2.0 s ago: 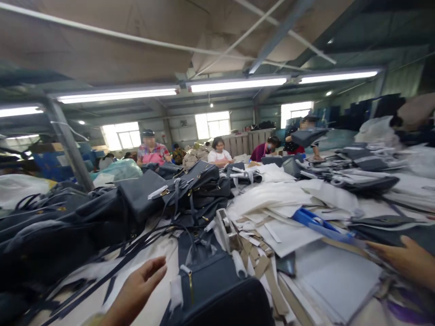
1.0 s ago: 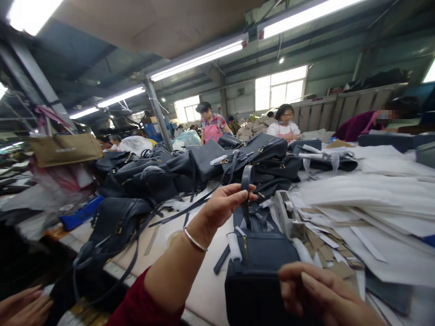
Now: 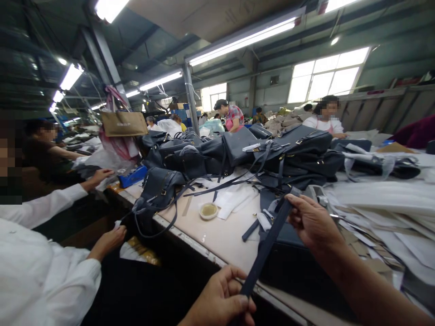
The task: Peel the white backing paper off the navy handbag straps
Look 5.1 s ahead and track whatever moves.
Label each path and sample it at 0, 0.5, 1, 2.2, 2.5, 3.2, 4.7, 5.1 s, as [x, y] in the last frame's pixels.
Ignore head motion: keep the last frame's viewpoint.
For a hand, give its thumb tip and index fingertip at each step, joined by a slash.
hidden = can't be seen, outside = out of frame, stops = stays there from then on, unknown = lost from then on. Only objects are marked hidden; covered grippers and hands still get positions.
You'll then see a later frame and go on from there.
navy handbag strap: [267, 244] [278, 234] [314, 233] [334, 248] [319, 257] [296, 266] [282, 236] [275, 231]
translucent white paper strip: hidden hidden [215, 201] [208, 247] [203, 283] [259, 275] [263, 285] [257, 270]
left hand: [252, 304]/[248, 289] [260, 278]/[260, 299] [215, 213]/[210, 209] unknown
right hand: [288, 195]/[295, 201] [268, 248]/[264, 249] [290, 235]/[286, 233] [292, 241]/[285, 243] [284, 251]/[276, 255] [275, 266]/[267, 272] [282, 227]/[267, 233] [278, 203]/[261, 214]

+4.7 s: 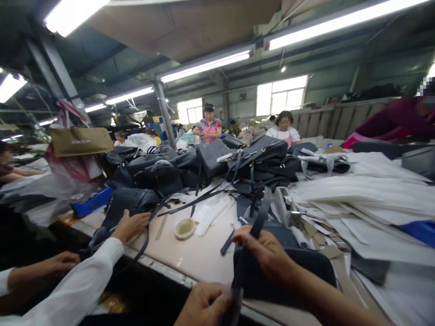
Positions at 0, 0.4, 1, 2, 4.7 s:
navy handbag strap: [249, 244] [240, 241] [230, 244] [227, 240] [230, 224]
translucent white paper strip: [236, 303] [230, 287] [222, 267] [218, 266] [230, 225]
right hand: [245, 236]/[236, 244] [242, 211]/[230, 225] [228, 225]/[238, 242] [226, 225]/[233, 236] [257, 189]/[257, 191]

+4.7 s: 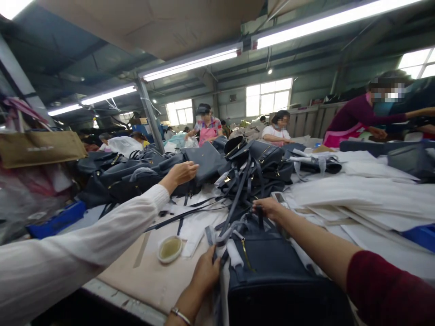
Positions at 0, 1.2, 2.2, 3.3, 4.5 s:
navy handbag strap: [223, 240] [190, 289] stops
navy handbag strap: [260, 216] [218, 265] [260, 253] [258, 316] [267, 312]
translucent white paper strip: [223, 242] [190, 289] stops
translucent white paper strip: hidden [179, 258] [190, 231] hidden outside
left hand: [219, 258]/[217, 244] outside [190, 244]/[191, 241] unknown

